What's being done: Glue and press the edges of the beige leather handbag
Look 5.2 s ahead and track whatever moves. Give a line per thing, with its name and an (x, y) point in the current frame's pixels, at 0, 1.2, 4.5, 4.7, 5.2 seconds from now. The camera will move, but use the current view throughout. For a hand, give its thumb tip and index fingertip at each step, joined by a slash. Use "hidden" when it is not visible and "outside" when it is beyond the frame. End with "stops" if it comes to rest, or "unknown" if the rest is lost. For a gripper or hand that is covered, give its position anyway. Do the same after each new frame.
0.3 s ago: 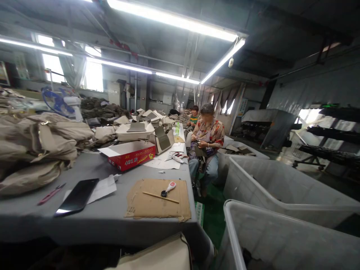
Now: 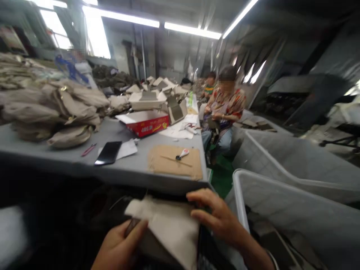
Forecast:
beige leather handbag: (168, 229) (160, 214) hidden hidden hidden
thin wooden stick: (176, 161) (176, 161) (194, 157) (195, 158) (194, 154)
left hand: (152, 212)/(153, 227) (139, 205)/(144, 207) unknown
right hand: (193, 215)/(189, 201) (164, 198)/(165, 208) (200, 158)/(201, 160) (200, 158)/(201, 161) (193, 154)/(193, 156)

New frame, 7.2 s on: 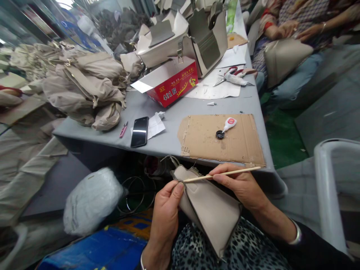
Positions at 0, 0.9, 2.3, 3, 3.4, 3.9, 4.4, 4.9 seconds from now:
beige leather handbag: (207, 208) (210, 210) (212, 182) (214, 190) (215, 191) (215, 191) (213, 200) (213, 205)
thin wooden stick: (222, 174) (230, 185) (250, 142) (240, 156) (239, 157) (236, 156) (230, 160) (229, 161)
left hand: (184, 183)/(187, 186) (188, 181)/(187, 186) (191, 162)/(193, 170) (192, 166)/(195, 178) (193, 167)/(195, 180) (192, 167)/(194, 178) (191, 170)/(193, 180) (191, 172)/(192, 184)
right hand: (212, 176)/(210, 177) (221, 193)/(213, 189) (237, 141)/(232, 139) (225, 158)/(220, 158) (225, 159)/(222, 159) (225, 158)/(224, 157) (220, 163)/(218, 162) (221, 164)/(219, 163)

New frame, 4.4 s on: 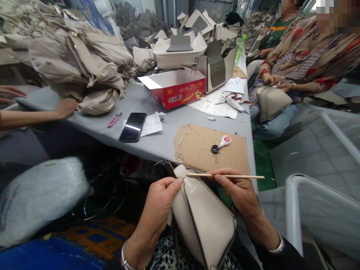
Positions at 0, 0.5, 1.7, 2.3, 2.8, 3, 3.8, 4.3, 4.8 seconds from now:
beige leather handbag: (202, 216) (202, 221) (165, 240) (169, 253) (169, 255) (171, 257) (172, 261) (174, 268) (178, 264)
thin wooden stick: (225, 176) (224, 176) (207, 160) stops
left hand: (186, 179)/(183, 190) (185, 181)/(182, 194) (160, 197)/(158, 207) (167, 208)/(166, 218) (169, 209)/(165, 221) (169, 210)/(164, 222) (170, 213)/(166, 224) (166, 213)/(159, 227) (164, 211)/(160, 222)
right hand: (215, 177)/(212, 176) (216, 178)/(213, 177) (180, 181)/(170, 182) (183, 208)/(178, 199) (182, 212)/(171, 211) (180, 214)/(174, 204) (176, 221)/(177, 208) (169, 224)/(176, 215) (172, 213)/(177, 214)

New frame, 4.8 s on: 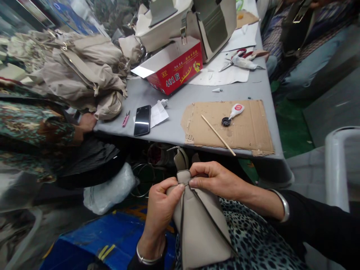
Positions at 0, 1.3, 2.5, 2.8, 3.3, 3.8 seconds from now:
left hand: (183, 185)/(182, 194) (190, 189)/(185, 197) (190, 186)/(188, 191) stops
right hand: (189, 186)/(193, 186) (196, 188)/(197, 183) stops

